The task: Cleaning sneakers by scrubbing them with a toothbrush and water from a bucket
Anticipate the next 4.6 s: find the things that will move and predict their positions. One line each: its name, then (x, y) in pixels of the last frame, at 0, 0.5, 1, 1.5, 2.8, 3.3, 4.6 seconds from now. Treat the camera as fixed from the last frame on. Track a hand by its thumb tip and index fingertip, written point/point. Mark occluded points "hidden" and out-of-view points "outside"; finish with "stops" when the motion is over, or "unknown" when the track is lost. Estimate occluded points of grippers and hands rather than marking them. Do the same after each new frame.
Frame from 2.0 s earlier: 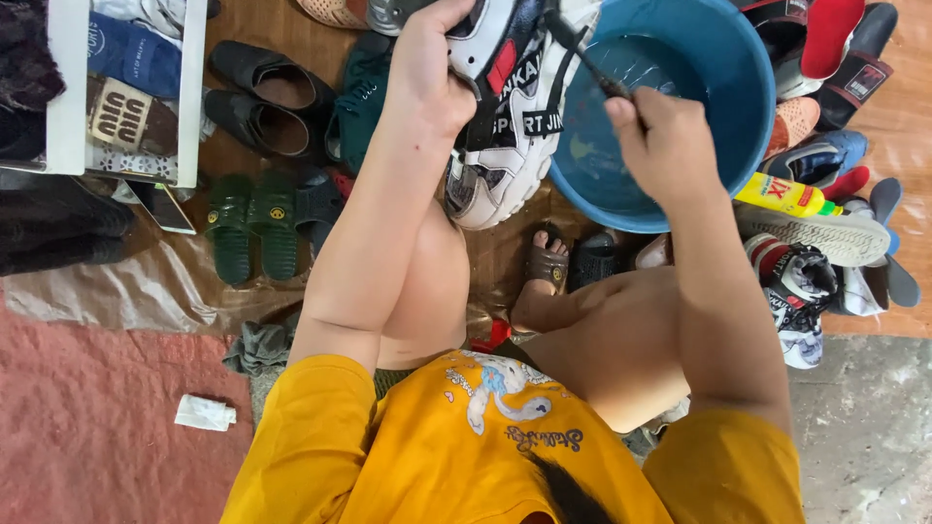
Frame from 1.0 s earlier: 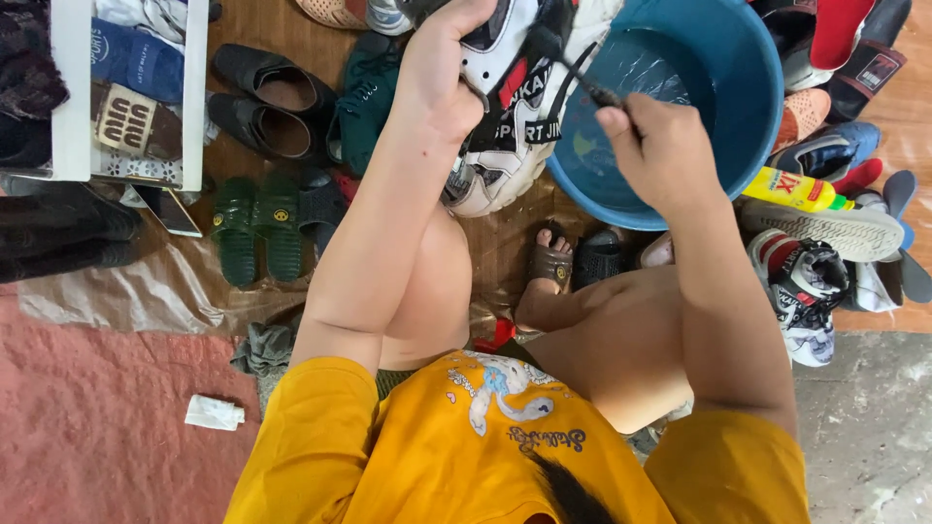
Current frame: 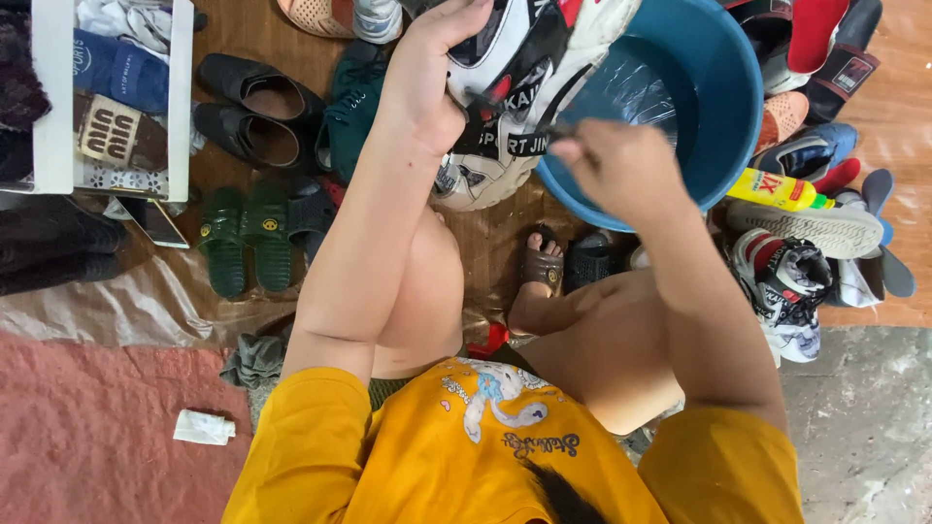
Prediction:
white and black high-top sneaker: (521, 87) (524, 91) (515, 92) (509, 91) (546, 101) (539, 124) (504, 136)
black toothbrush: (542, 128) (626, 70) (586, 106) (573, 116) (598, 67) (642, 59) (562, 150)
left hand: (487, 11)/outside (482, 8)/outside (459, 6)/outside (468, 10)/outside (523, 23)/(568, 11) (558, 20)/(560, 39) (488, 59)/(439, 99)
right hand: (561, 146)/(589, 169) (634, 99)/(654, 136) (606, 134)/(637, 156) (581, 133)/(610, 157) (517, 114)/(574, 96) (613, 56)/(646, 74) (589, 170)/(625, 194)

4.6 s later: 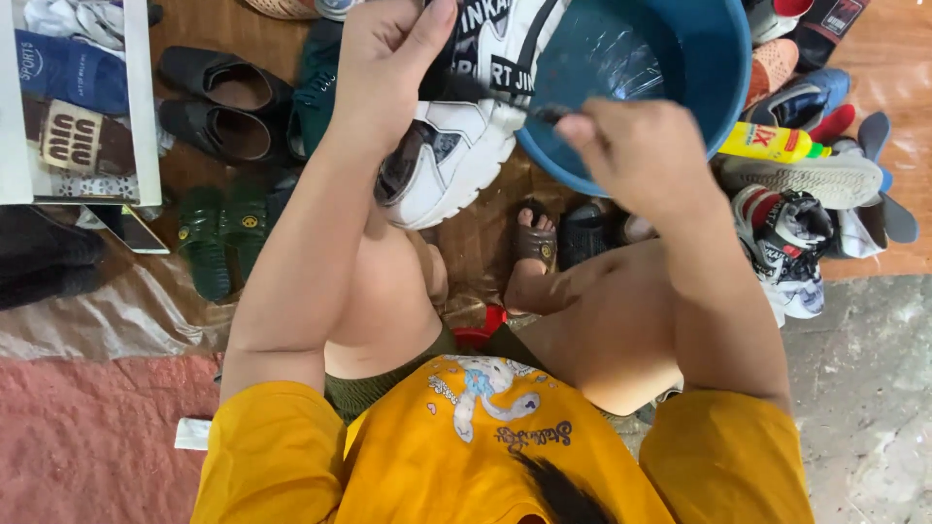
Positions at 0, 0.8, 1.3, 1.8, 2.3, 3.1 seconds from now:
white and black high-top sneaker: (469, 95) (463, 93) (457, 98) (439, 96) (426, 95) (422, 86)
black toothbrush: (536, 109) (566, 122) (625, 52) (559, 110) (542, 124) (530, 132)
left hand: (441, 6)/(393, 59) (388, 17)/(379, 75) (370, 29)/(377, 85) (353, 26)/(353, 81) (337, 20)/(325, 85) (322, 6)/(307, 72)
right hand: (566, 128)/(607, 152) (590, 136)/(617, 154) (652, 77)/(668, 118) (588, 135)/(615, 162) (580, 155)/(612, 168) (571, 162)/(602, 173)

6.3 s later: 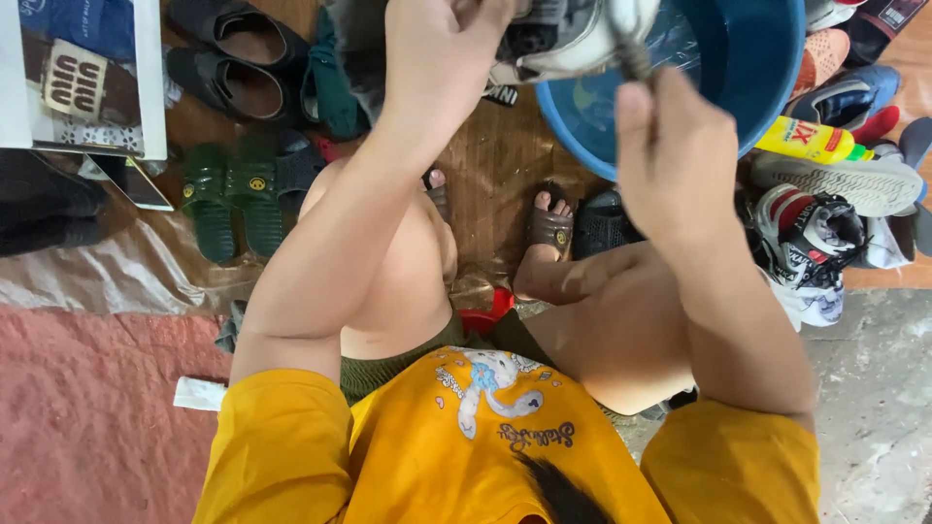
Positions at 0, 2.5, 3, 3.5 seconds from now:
white and black high-top sneaker: (546, 32) (497, 60) (496, 47) hidden
black toothbrush: (629, 55) (594, 93) (577, 78) (632, 37)
left hand: outside/(496, 4) outside/(401, 9) outside unknown
right hand: (628, 92)/(647, 130) (626, 101)/(664, 120) (623, 98)/(673, 118) (643, 77)/(693, 100)

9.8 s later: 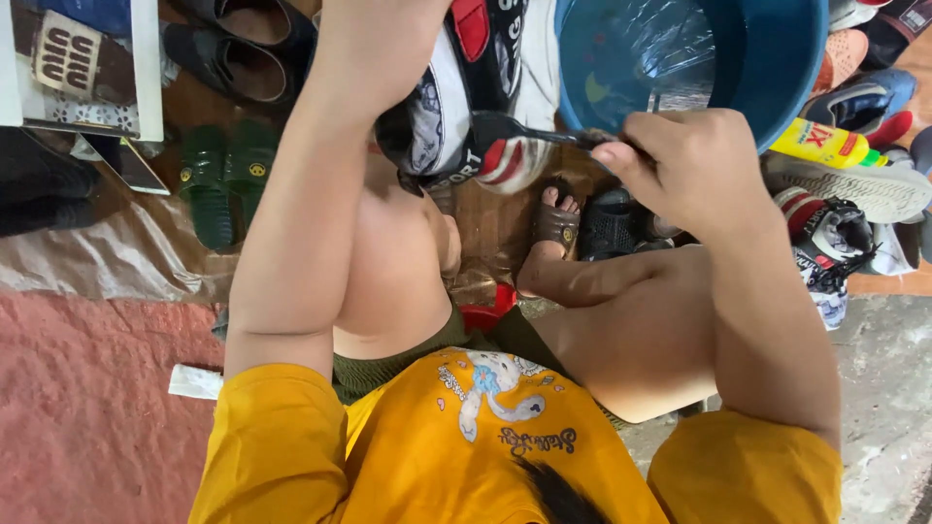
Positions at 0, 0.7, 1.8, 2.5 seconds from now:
white and black high-top sneaker: hidden (478, 67) (447, 55) (460, 51)
black toothbrush: (568, 137) (529, 174) (684, 124) (634, 139)
right hand: (605, 153)/(658, 165) (570, 177)/(608, 184) (697, 143)/(710, 145) (620, 153)/(651, 166)

